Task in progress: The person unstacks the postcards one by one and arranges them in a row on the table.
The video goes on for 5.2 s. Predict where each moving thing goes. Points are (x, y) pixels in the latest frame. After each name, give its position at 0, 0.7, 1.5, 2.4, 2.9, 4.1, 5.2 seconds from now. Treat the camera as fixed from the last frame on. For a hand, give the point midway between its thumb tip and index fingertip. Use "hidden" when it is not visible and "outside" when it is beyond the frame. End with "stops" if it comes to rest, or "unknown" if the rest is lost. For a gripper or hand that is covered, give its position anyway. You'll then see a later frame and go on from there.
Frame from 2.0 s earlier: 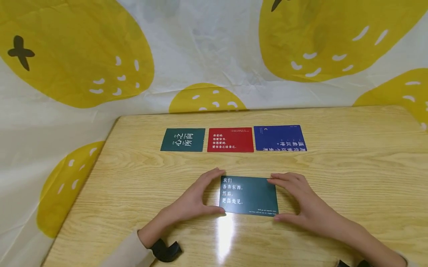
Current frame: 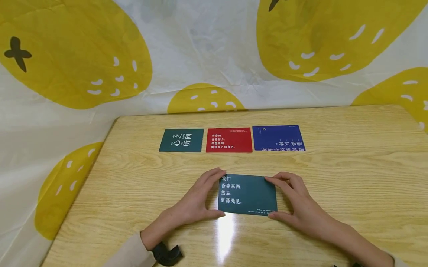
dark green postcard with four lines of white Chinese text: (247, 194) (252, 193) (276, 172) (307, 153) (317, 148) (330, 140) (330, 138)
left hand: (230, 195) (234, 192) (256, 175) (288, 155) (300, 148) (315, 140) (316, 141)
right hand: (272, 197) (275, 199) (302, 178) (335, 157) (345, 150) (351, 142) (351, 141)

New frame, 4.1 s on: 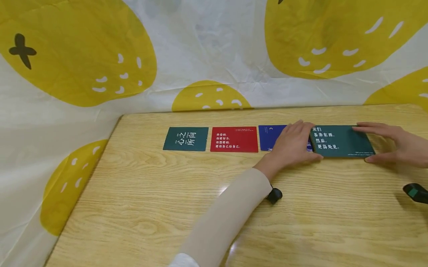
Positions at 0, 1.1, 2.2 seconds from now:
right hand: (364, 143) (364, 141) (372, 132)

